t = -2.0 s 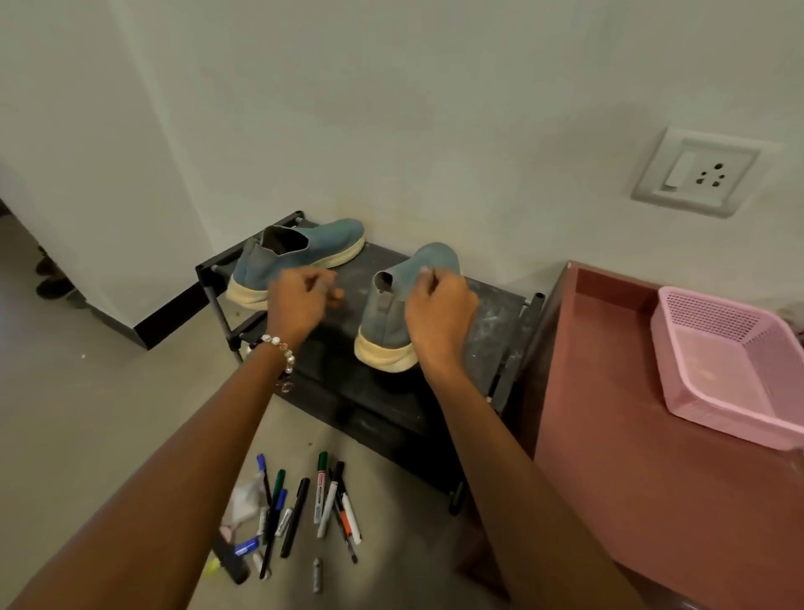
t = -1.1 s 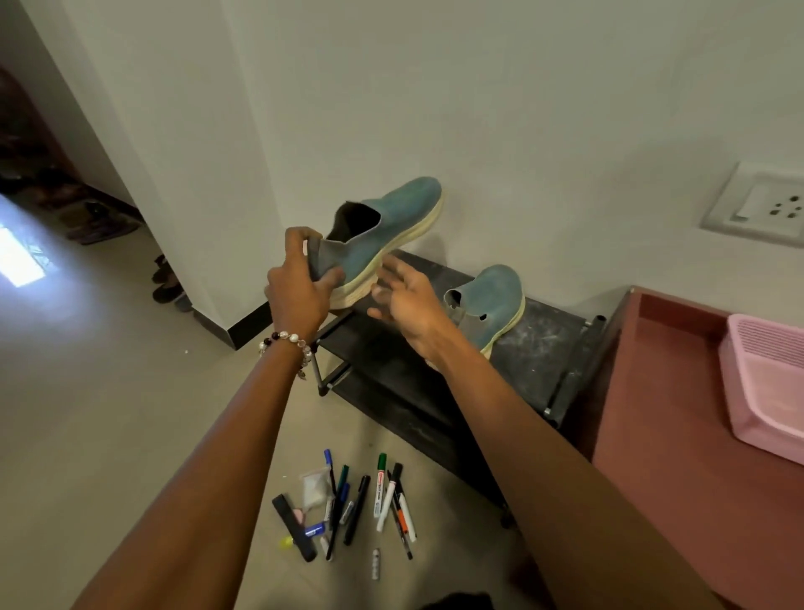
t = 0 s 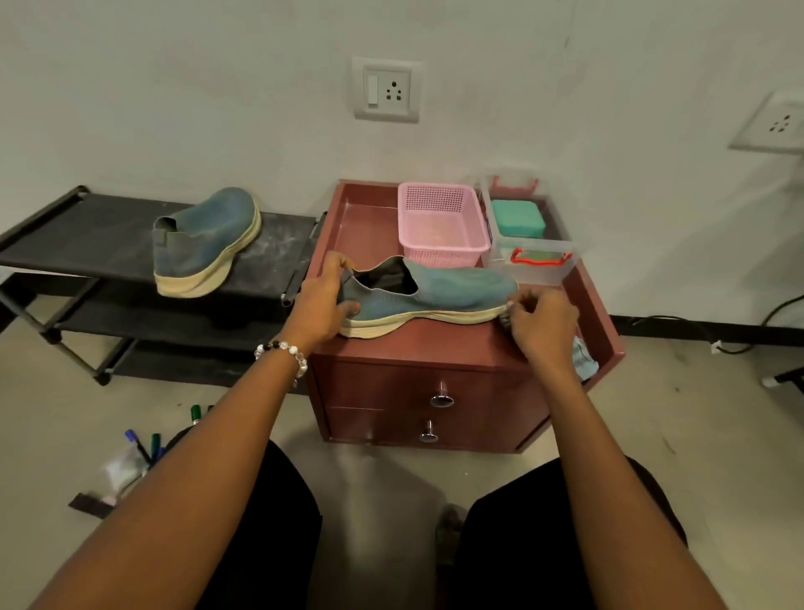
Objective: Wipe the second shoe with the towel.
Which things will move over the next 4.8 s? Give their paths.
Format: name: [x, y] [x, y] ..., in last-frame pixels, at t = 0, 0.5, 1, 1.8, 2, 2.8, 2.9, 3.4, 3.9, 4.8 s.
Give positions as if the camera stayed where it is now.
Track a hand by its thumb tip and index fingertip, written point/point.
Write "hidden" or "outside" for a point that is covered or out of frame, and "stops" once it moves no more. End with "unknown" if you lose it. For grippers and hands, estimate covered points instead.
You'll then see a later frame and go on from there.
blue slip-on shoe with cream sole: [425, 296] [427, 297] [425, 294] [430, 293] [429, 293] [443, 291] [442, 292] [458, 293] [443, 307] [463, 300]
blue checked towel: [575, 352] [514, 341] [438, 356] [454, 316] [448, 315] [395, 309] [396, 307] [433, 323] [442, 289] [435, 319]
left hand: [356, 304]/[350, 269] [369, 303]/[368, 254] [358, 311]/[361, 250] [352, 308]/[372, 287] [357, 323]/[373, 279] [357, 328]/[376, 270] [361, 330]/[373, 267] [381, 335]/[391, 269] [374, 345]/[391, 267] [380, 341]/[388, 269]
right hand: [514, 304]/[512, 305] [520, 329]/[530, 322] [427, 333]/[427, 318] [458, 287]/[463, 281] [455, 287]/[460, 278] [407, 327]/[396, 306] [421, 330]/[402, 303] [457, 331]/[427, 302] [456, 298]/[448, 259] [427, 325]/[430, 295]

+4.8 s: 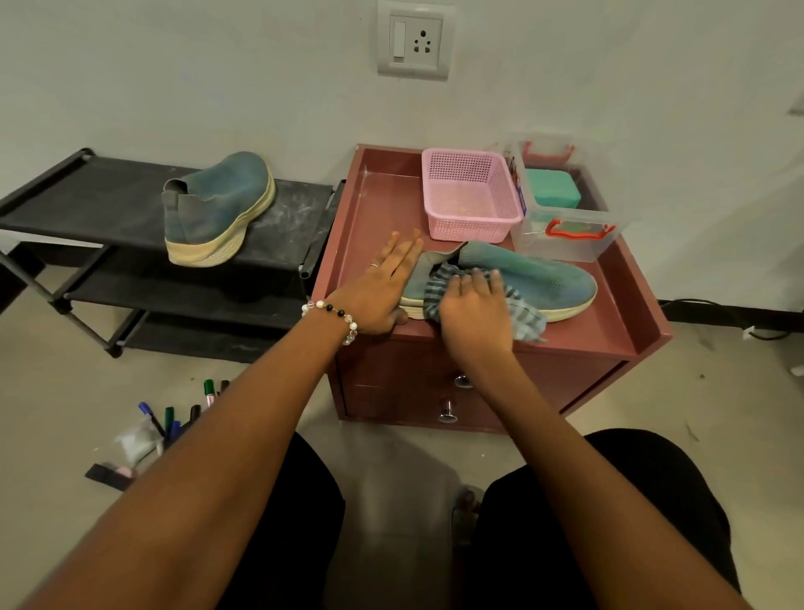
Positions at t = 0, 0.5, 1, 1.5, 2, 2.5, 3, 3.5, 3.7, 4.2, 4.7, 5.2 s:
blue checked towel: [471, 292] [493, 304] [482, 302] [482, 303] [416, 289] [423, 298] [460, 295] [473, 298] [459, 298] [454, 297] [479, 304] [504, 313]
left hand: [405, 317]/[415, 239] [407, 317]/[415, 238] [407, 316]/[413, 235] [407, 316]/[413, 236] [393, 297]/[394, 225] [401, 297]/[385, 244] [410, 296]/[386, 242] [408, 297]/[387, 244] [403, 301]/[391, 247] [407, 299]/[391, 246] stops
right hand: [457, 300]/[461, 268] [478, 313]/[475, 277] [494, 311]/[477, 282] [496, 316]/[474, 279] [426, 346]/[418, 281] [447, 323]/[417, 277] [470, 322]/[458, 273] [482, 316]/[469, 280] [425, 316]/[425, 293] [427, 325]/[425, 283] [427, 315]/[431, 294] [462, 317]/[457, 287]

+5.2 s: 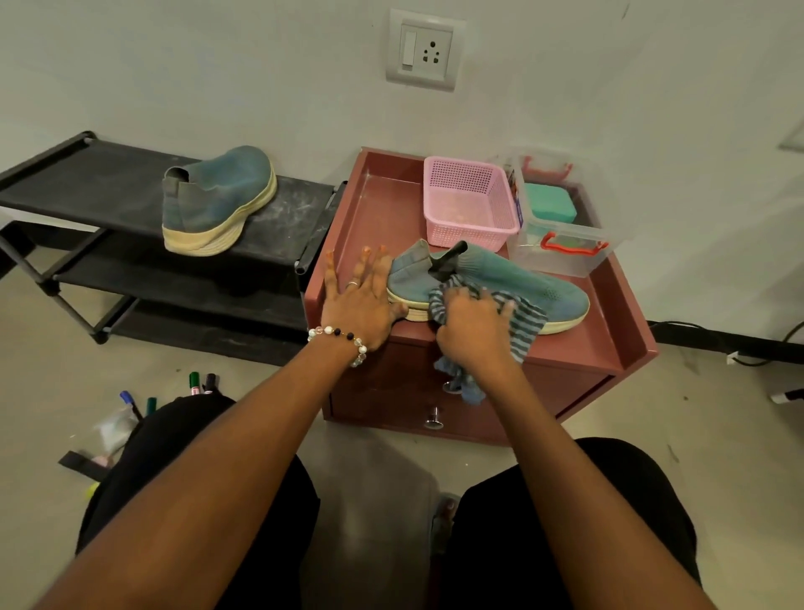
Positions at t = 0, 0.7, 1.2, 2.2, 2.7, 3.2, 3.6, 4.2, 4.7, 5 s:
blue checked towel: [496, 321] [463, 323] [422, 271] [438, 287] [455, 293] [463, 296] [456, 296] [497, 309] [553, 296] [519, 301]
left hand: [406, 298]/[388, 246] [407, 297]/[387, 246] [387, 302]/[393, 253] [389, 298]/[390, 249] [389, 307]/[393, 253] [404, 296]/[390, 247] [389, 304]/[394, 252] [405, 297]/[389, 249] [412, 260]/[401, 245] [431, 306]/[443, 256]
right hand: [455, 322]/[451, 293] [491, 291]/[478, 272] [400, 320]/[394, 254] [427, 312]/[409, 278] [413, 306]/[415, 304] [459, 302]/[444, 296] [417, 301]/[402, 295] [448, 320]/[448, 302] [582, 283]/[572, 253] [545, 287]/[537, 253]

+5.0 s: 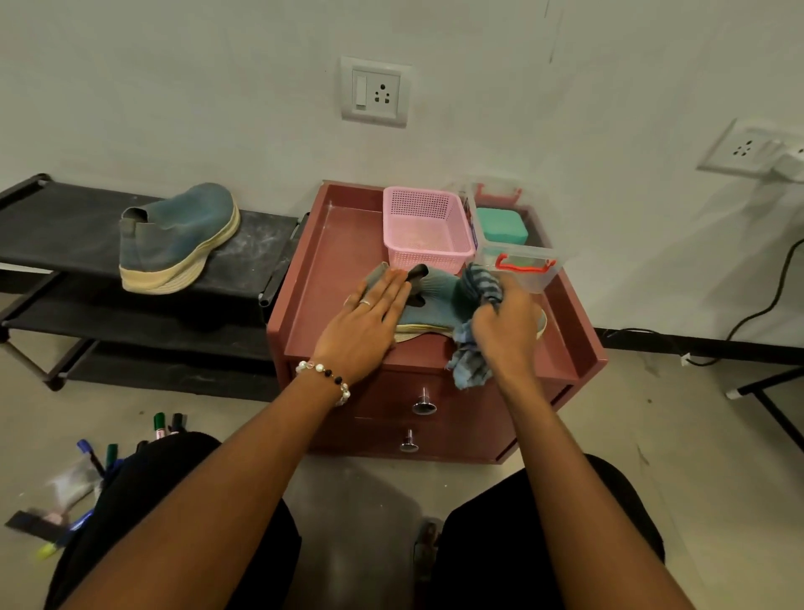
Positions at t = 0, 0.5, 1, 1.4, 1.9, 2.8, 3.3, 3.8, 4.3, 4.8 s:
blue slip-on shoe with cream sole: [443, 304] [454, 299] [453, 299] [450, 299] [445, 300] [471, 310] [477, 313] [469, 309] [453, 298] [447, 299]
blue checked towel: [474, 321] [461, 330] [465, 335] [481, 342] [501, 343] [443, 313] [438, 313] [446, 318] [468, 325] [492, 336]
left hand: [393, 331]/[401, 281] [403, 345]/[400, 284] [405, 346]/[400, 282] [407, 346]/[399, 280] [408, 347]/[399, 279] [364, 334]/[379, 268] stops
right hand: [495, 307]/[486, 275] [441, 350]/[417, 305] [427, 345]/[410, 313] [429, 349]/[436, 312] [457, 352]/[459, 320] [407, 345]/[386, 299] [402, 343]/[383, 303] [398, 347]/[394, 308] [413, 346]/[411, 301] [438, 344]/[445, 309]

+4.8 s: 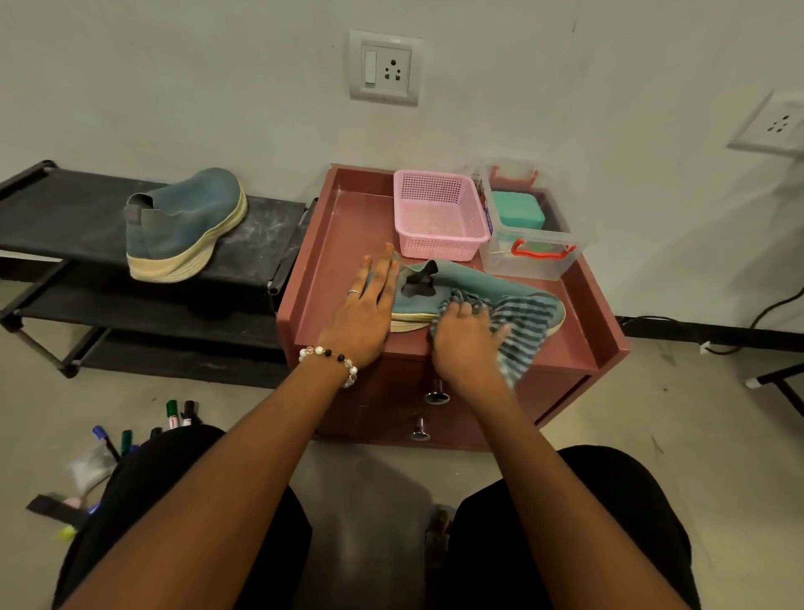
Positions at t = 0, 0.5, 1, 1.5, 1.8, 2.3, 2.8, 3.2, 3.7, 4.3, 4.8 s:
blue slip-on shoe with cream sole: [462, 287] [461, 293] [458, 294] [449, 297] [446, 287] [444, 290] [444, 290] [444, 288] [445, 293] [370, 283] [370, 283]
blue checked towel: [509, 325] [513, 322] [540, 323] [529, 313] [484, 310] [500, 314] [504, 325] [490, 330] [513, 334] [482, 306] [446, 305]
left hand: [376, 319]/[393, 256] [403, 303]/[403, 245] [439, 326]/[444, 263] [423, 317]/[430, 263] [423, 311]/[428, 260] [426, 316]/[428, 261] [427, 316]/[426, 260] [425, 312]/[425, 259] [428, 318]/[427, 258] [476, 275]/[471, 274] [439, 227]/[453, 244]
right hand: [452, 333]/[459, 297] [525, 319]/[503, 291] [474, 338]/[486, 306] [503, 338]/[496, 300] [458, 340]/[436, 292] [480, 337]/[462, 299] [481, 346]/[460, 300] [455, 343]/[441, 314] [478, 341]/[463, 321] [507, 269]/[497, 259] [475, 286]/[484, 267]

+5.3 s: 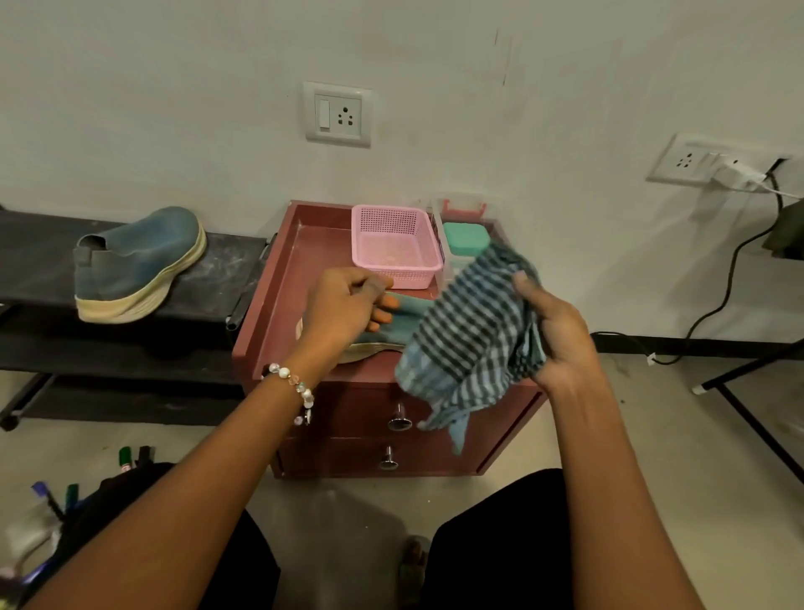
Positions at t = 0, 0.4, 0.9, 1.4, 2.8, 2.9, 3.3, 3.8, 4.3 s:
blue slip-on shoe with cream sole: [392, 327] [405, 324] [407, 325] [406, 324] [404, 326] [403, 323] [405, 325] [405, 323] [403, 315]
blue checked towel: [471, 337] [521, 360] [474, 348] [502, 364] [494, 364] [474, 359] [503, 363] [494, 352] [433, 373]
left hand: [380, 277]/[394, 284] [410, 340]/[416, 294] [406, 351]/[412, 293] [406, 345]/[413, 294] [404, 344]/[412, 298] [405, 344]/[411, 298] [402, 346]/[412, 297] [398, 349]/[411, 299] [396, 348]/[411, 298]
right hand: [509, 279]/[490, 281] [525, 313]/[544, 307] [469, 357]/[450, 333] [467, 356]/[457, 343] [462, 351]/[477, 327] [442, 356]/[451, 335] [475, 352]/[490, 320] [470, 347]/[492, 319] [445, 339]/[422, 328]

